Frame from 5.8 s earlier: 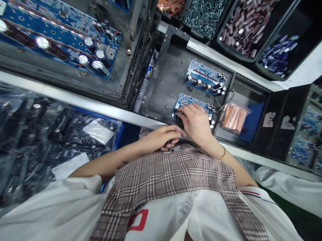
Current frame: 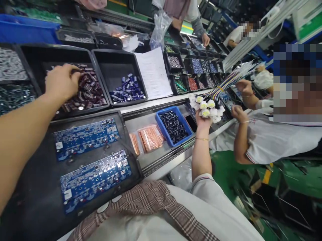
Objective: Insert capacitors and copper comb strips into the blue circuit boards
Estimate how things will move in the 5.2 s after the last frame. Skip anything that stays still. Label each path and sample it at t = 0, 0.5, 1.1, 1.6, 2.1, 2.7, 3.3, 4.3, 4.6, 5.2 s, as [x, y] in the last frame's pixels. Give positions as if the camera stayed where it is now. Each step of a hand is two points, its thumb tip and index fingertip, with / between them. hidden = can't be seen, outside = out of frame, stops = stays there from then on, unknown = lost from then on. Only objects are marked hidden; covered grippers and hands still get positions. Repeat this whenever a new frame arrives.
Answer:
wire bundle with white connectors: [211, 104] [229, 80] stops
handful of brown capacitors: [70, 84] [65, 107] [68, 226] [43, 217] [58, 205] [38, 213] [24, 229] outside outside outside
left hand: [82, 79]/[89, 85] [65, 88]/[70, 93] [77, 201]/[89, 187] [52, 189]/[55, 186] [58, 172]/[60, 186] [42, 181]/[41, 192] [35, 194]/[29, 209] [91, 229]/[104, 224] [89, 228]/[94, 228] outside/[87, 238]

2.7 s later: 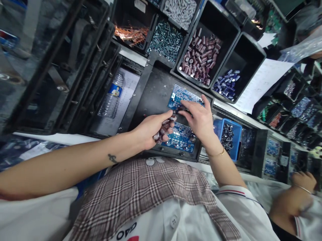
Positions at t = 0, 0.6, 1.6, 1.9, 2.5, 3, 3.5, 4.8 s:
handful of brown capacitors: [164, 131] [159, 134] [163, 176] [163, 174] [155, 177] [154, 171] [153, 173] hidden
left hand: [173, 114]/[174, 120] [169, 119]/[172, 127] [179, 165]/[183, 169] [174, 162]/[179, 166] [165, 168]/[174, 168] [162, 159]/[170, 168] [163, 160]/[165, 167] [231, 92]/[230, 83]
right hand: [182, 114]/[177, 106] [177, 106]/[172, 105] [186, 150]/[181, 147] [184, 152]/[180, 146] [174, 149]/[171, 143] [174, 150]/[172, 142] [166, 156]/[162, 150] [180, 135]/[173, 136]

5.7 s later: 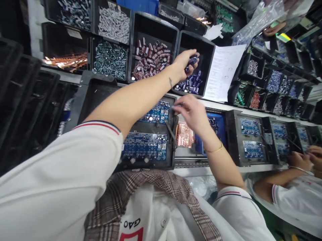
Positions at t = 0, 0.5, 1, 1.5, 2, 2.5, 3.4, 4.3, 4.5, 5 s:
handful of blue capacitors: [191, 64] [134, 143] [140, 143] [146, 146] [146, 147] [149, 145] [148, 141] [146, 156] [147, 159] [143, 156]
blue capacitor: hidden hidden hidden [150, 129] [151, 134] [168, 117] [166, 117] [165, 120] [167, 121] [166, 119]
left hand: [196, 53]/[200, 55] [145, 129]/[150, 128] [150, 131]/[152, 127] [157, 134]/[161, 133] [153, 127]/[157, 141] [157, 131]/[161, 138] [157, 129]/[159, 129] [152, 145]/[158, 145] [155, 150]/[159, 147] [151, 145]/[159, 144]
right hand: [180, 103]/[177, 102] [165, 113]/[164, 111] [165, 125]/[165, 119] [165, 124]/[161, 122] [162, 122]/[156, 120] [171, 118]/[166, 117] [168, 118]/[168, 116] [169, 123]/[169, 123] [173, 123]/[170, 123] [172, 123]/[168, 123]

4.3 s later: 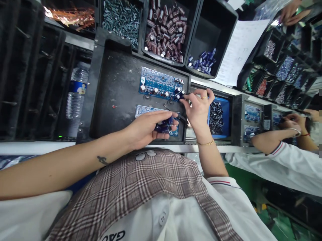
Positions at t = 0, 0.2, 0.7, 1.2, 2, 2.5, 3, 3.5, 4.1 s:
handful of blue capacitors: [166, 125] [168, 128] [163, 124] [168, 153] [162, 156] [162, 159] [161, 160] [163, 158] [166, 154]
blue capacitor: hidden hidden hidden hidden hidden hidden hidden [173, 149] [179, 130]
left hand: [172, 115]/[177, 115] [177, 118]/[179, 117] [172, 114]/[178, 114] [175, 139]/[179, 139] [168, 141]/[175, 149] [171, 137]/[168, 154] [172, 150]/[175, 151] [174, 144]/[173, 152] [174, 146]/[178, 148]
right hand: [184, 99]/[183, 99] [187, 99]/[184, 100] [187, 99]/[181, 100] [181, 130]/[176, 127] [181, 128]/[173, 130] [176, 143]/[170, 135] [177, 136]/[173, 133] [178, 146]/[172, 136] [182, 131]/[178, 127]

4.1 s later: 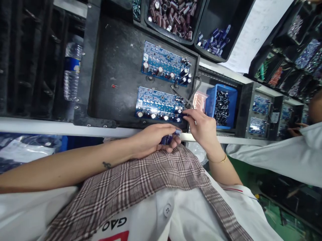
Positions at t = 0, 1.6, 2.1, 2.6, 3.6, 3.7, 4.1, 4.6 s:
blue capacitor: [183, 116] [186, 122] [184, 119] [181, 121] [183, 117] stops
bunch of copper comb strips: hidden hidden hidden [178, 33] outside outside [121, 31] [103, 20]
copper comb strip: hidden hidden hidden [170, 87] [162, 56] [160, 59] [162, 57] [165, 60]
right hand: [187, 116]/[182, 112] [191, 127]/[189, 121] [189, 124]/[188, 121] [183, 123]/[180, 118] [165, 50]/[158, 54] [161, 52]/[155, 57] [160, 54]/[157, 59] [175, 30]/[164, 38]

